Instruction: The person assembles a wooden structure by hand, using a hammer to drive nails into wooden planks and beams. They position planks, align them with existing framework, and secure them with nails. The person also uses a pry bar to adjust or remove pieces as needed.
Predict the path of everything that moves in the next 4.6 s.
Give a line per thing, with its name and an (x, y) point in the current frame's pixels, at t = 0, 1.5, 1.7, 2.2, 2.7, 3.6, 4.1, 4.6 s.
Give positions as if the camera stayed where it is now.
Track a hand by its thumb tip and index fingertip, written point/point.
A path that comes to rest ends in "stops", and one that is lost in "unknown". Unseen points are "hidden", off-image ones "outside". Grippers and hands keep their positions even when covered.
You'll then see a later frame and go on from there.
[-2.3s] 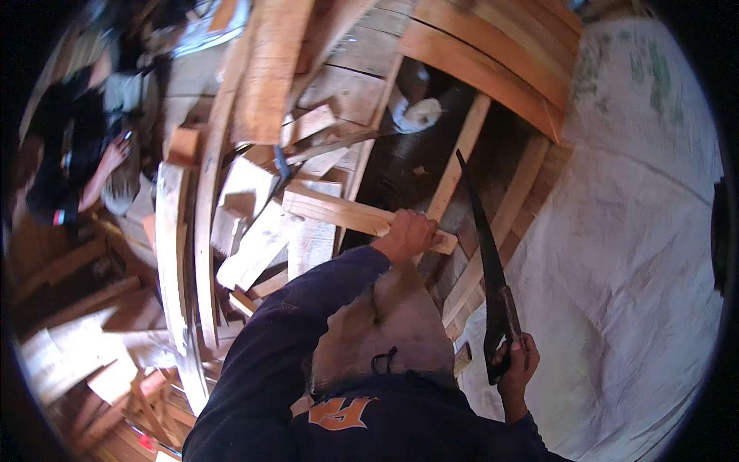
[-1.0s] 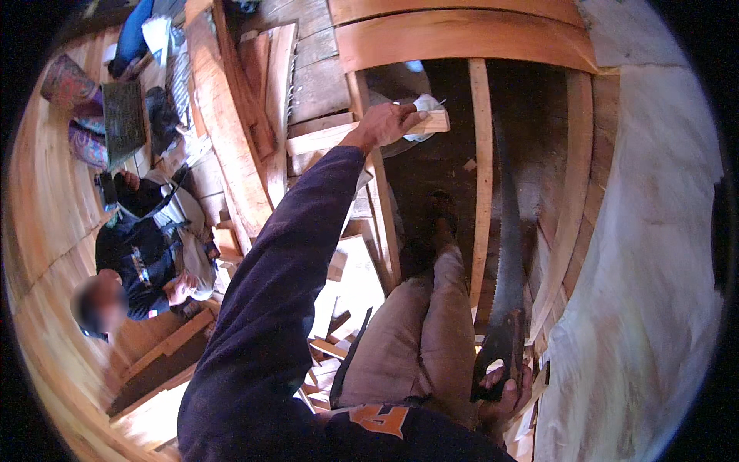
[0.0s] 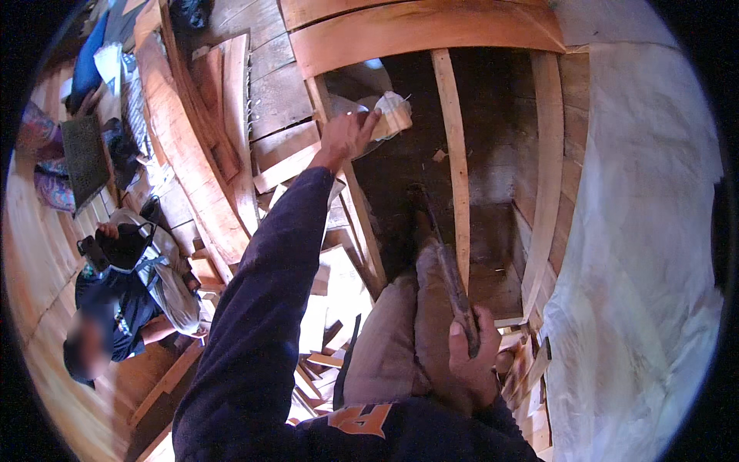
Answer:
hand saw: (448, 266) (421, 264) (439, 271) (479, 234) (473, 233) (412, 120) (428, 140) (380, 251)
short wooden beam: (323, 152) (332, 160) (337, 159) (332, 155) (323, 167) stops
left hand: (382, 115)/(368, 124) (386, 140)/(381, 131) (387, 155)/(378, 129) (363, 163)/(358, 134) (342, 176)/(333, 145) (342, 178)/(334, 150) (341, 172)/(330, 142) (360, 141)/(353, 142)
right hand: (456, 328)/(469, 311) (416, 323)/(433, 306) (435, 325)/(446, 311) (481, 333)/(501, 311) (490, 331)/(493, 318) (400, 122)/(416, 130) (419, 170)/(431, 170) (369, 308)/(389, 291)

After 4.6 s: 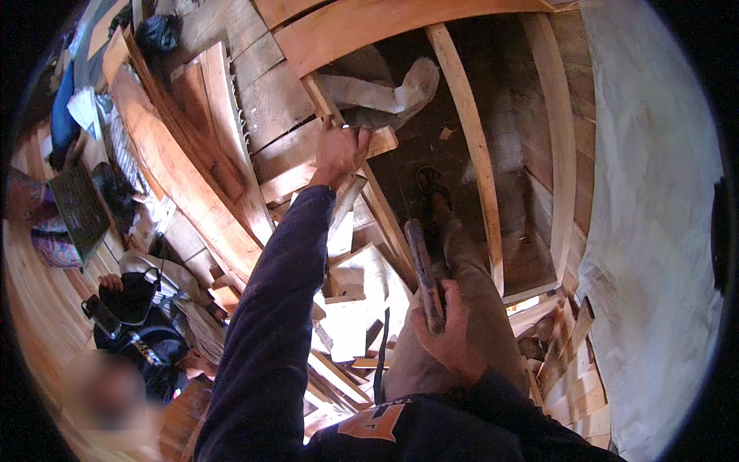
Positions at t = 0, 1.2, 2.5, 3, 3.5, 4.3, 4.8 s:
hand saw: (417, 245) (412, 267) (401, 224) (380, 230) (391, 254) (407, 259) (382, 156)
left hand: (367, 133)/(359, 135) (369, 135)/(360, 140) (374, 137)/(366, 133) (348, 144)/(332, 114) (352, 143)/(337, 113) (347, 144)/(334, 113) (355, 144)/(341, 112)
right hand: (417, 306)/(434, 285) (401, 340)/(433, 290) (395, 281)/(416, 244) (382, 274)/(405, 240) (394, 300)/(407, 264) (409, 293)/(417, 270) (403, 222)/(410, 201)

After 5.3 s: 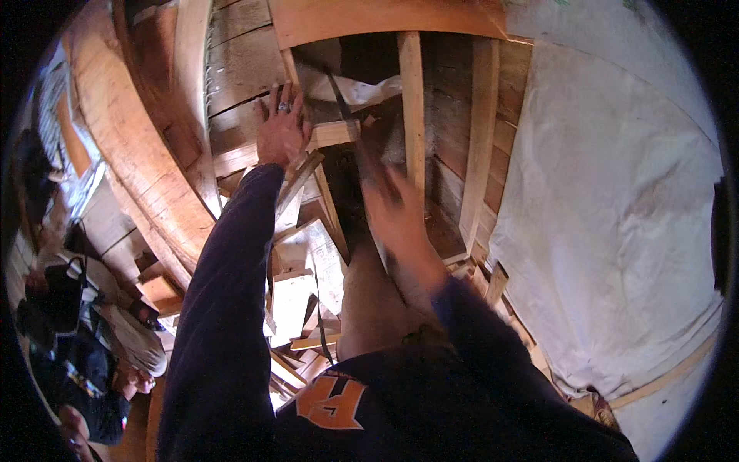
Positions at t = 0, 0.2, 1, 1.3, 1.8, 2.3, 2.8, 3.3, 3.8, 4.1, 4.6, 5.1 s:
hand saw: (366, 156) (380, 188) (368, 148) (386, 207) (362, 127) (361, 135) (386, 216) (366, 156) (362, 136) (361, 121) (369, 177) (384, 221)
right hand: (377, 190)/(377, 176) (383, 202)/(385, 185) (376, 172)/(376, 158) (388, 216)/(387, 197) (376, 177)/(373, 169) (371, 180)/(370, 161) (397, 245)/(397, 226) (368, 171)/(368, 155) (373, 183)/(378, 164) (371, 169)/(374, 151) (376, 210)/(380, 191) (382, 251)/(391, 220)

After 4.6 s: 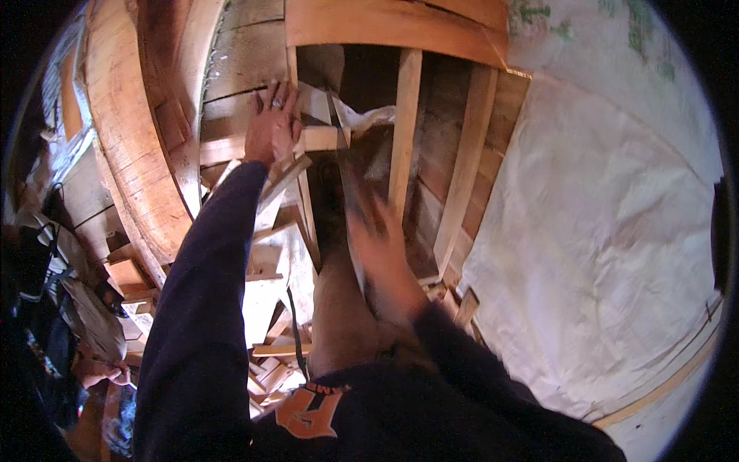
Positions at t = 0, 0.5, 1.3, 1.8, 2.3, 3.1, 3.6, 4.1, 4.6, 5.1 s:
hand saw: (353, 185) (363, 232) (356, 224) (359, 137) (352, 225) (336, 207) (209, 286) (215, 283) (196, 301) (218, 311)
short wooden beam: (276, 143) (277, 141) (271, 144) (287, 136) (273, 142) (250, 151) (255, 164) (255, 164) (266, 132) (264, 178)
left hand: (297, 116)/(296, 82) (293, 119)/(292, 86) (290, 121)/(290, 88) (302, 117)/(301, 86) (299, 118)/(299, 86) (328, 131)/(327, 115) (270, 339)/(265, 316) (243, 336)/(235, 328) (234, 302)/(205, 312) (196, 198)/(155, 191)
right hand: (356, 219)/(363, 201) (358, 260)/(370, 230) (348, 233)/(359, 205) (350, 190)/(362, 169) (352, 260)/(364, 237) (388, 287)/(382, 251) (275, 338)/(238, 339) (271, 279)/(251, 267) (311, 135)/(307, 111) (345, 187)/(348, 156)

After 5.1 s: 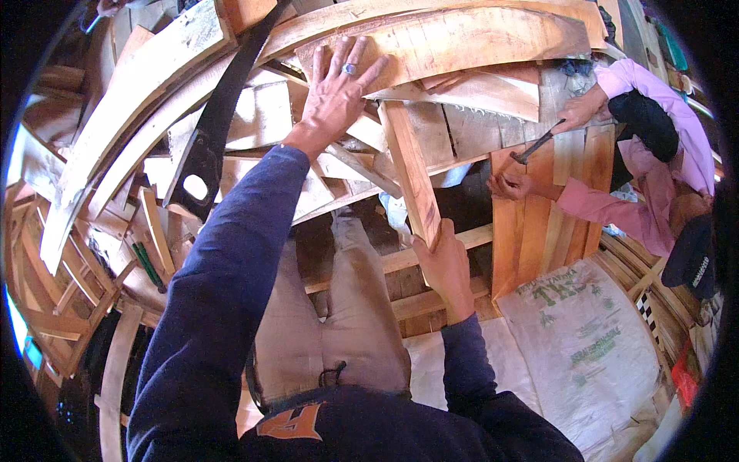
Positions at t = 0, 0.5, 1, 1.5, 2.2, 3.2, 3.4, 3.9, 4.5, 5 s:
short wooden beam: (413, 176) (347, 280) (268, 290) (297, 273) (305, 274) (307, 278) (299, 280) hidden hidden (299, 277)
left hand: (358, 97)/(380, 58) (319, 244)/(303, 230) (286, 308)/(287, 303) (272, 303)/(282, 286) (277, 288)/(284, 289) (289, 293)/(290, 294) (287, 293)/(288, 293) (287, 295)/(285, 293) (287, 294)/(286, 294) (299, 300)/(300, 291)
right hand: (415, 241)/(437, 234) (395, 342)/(398, 294) (280, 292)/(287, 283) (293, 269)/(301, 257) (301, 267)/(307, 266) (308, 273)/(315, 271) (298, 276)/(304, 275) unknown

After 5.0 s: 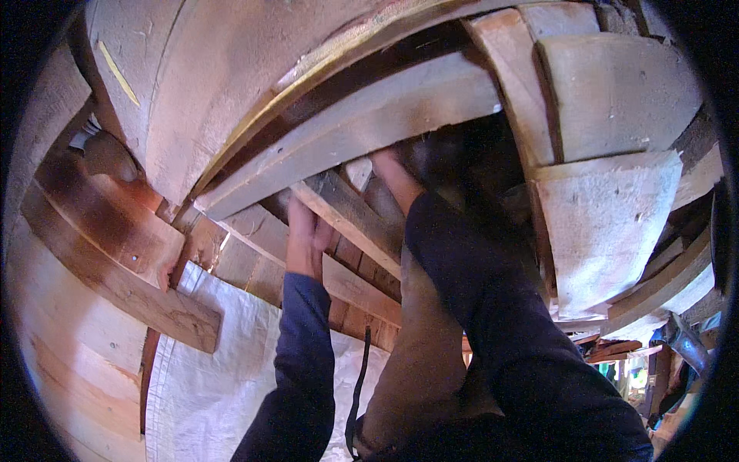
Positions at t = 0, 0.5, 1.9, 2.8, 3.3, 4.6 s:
short wooden beam: (358, 173) (349, 169) (348, 172) (350, 138) stops
hammer with wooden handle: hidden hidden hidden (588, 334) (577, 336) (416, 219)
left hand: (301, 181)/(318, 172) (308, 164)/(335, 167) (291, 177)/(319, 163) (336, 174)/(340, 172) (334, 174)/(334, 166) (339, 120)/(346, 116)

